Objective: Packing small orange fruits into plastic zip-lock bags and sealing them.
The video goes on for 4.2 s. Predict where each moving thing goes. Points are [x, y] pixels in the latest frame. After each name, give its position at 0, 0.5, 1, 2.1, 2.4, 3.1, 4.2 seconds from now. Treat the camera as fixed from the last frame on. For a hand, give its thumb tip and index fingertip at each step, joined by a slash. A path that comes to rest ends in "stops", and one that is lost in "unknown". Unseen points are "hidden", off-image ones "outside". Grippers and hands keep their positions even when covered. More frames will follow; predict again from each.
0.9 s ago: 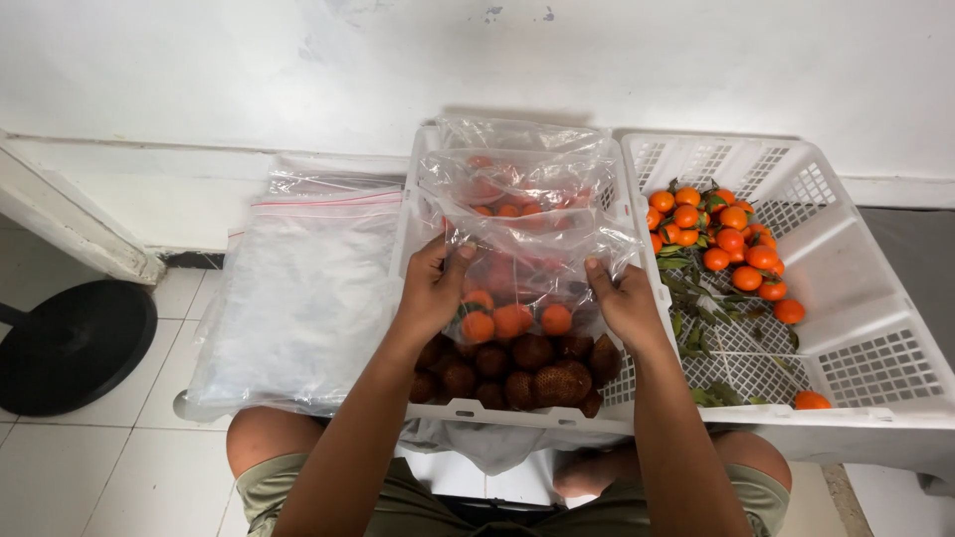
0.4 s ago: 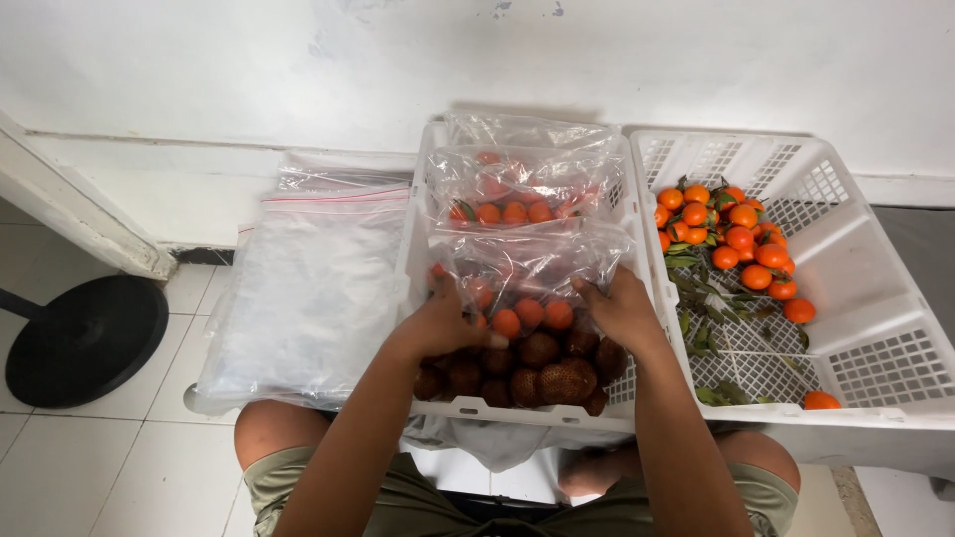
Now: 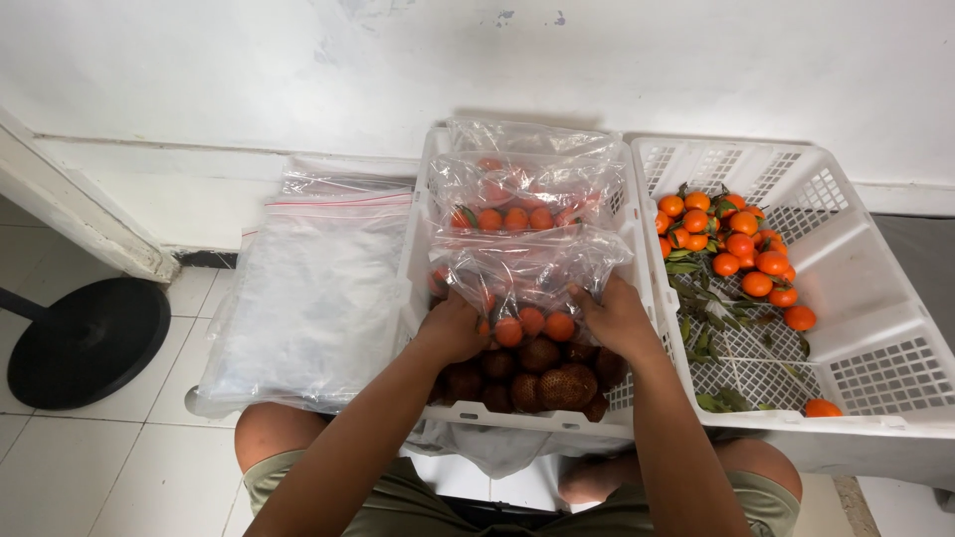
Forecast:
clear zip-lock bag of small oranges: [530, 289] [533, 288] [532, 294] [519, 290] [522, 281] [516, 279] [519, 262]
left hand: [497, 340]/[483, 296] [499, 342]/[488, 318] [487, 319]/[483, 293] [474, 300]/[460, 311] [466, 270]/[467, 288] [406, 255]/[426, 281] [435, 255]/[440, 258]
right hand: [581, 293]/[588, 296] [589, 274]/[596, 273] [587, 271]/[583, 289] [588, 293]/[598, 247] [595, 273]/[596, 300] [610, 260]/[598, 290] [604, 287]/[605, 278]

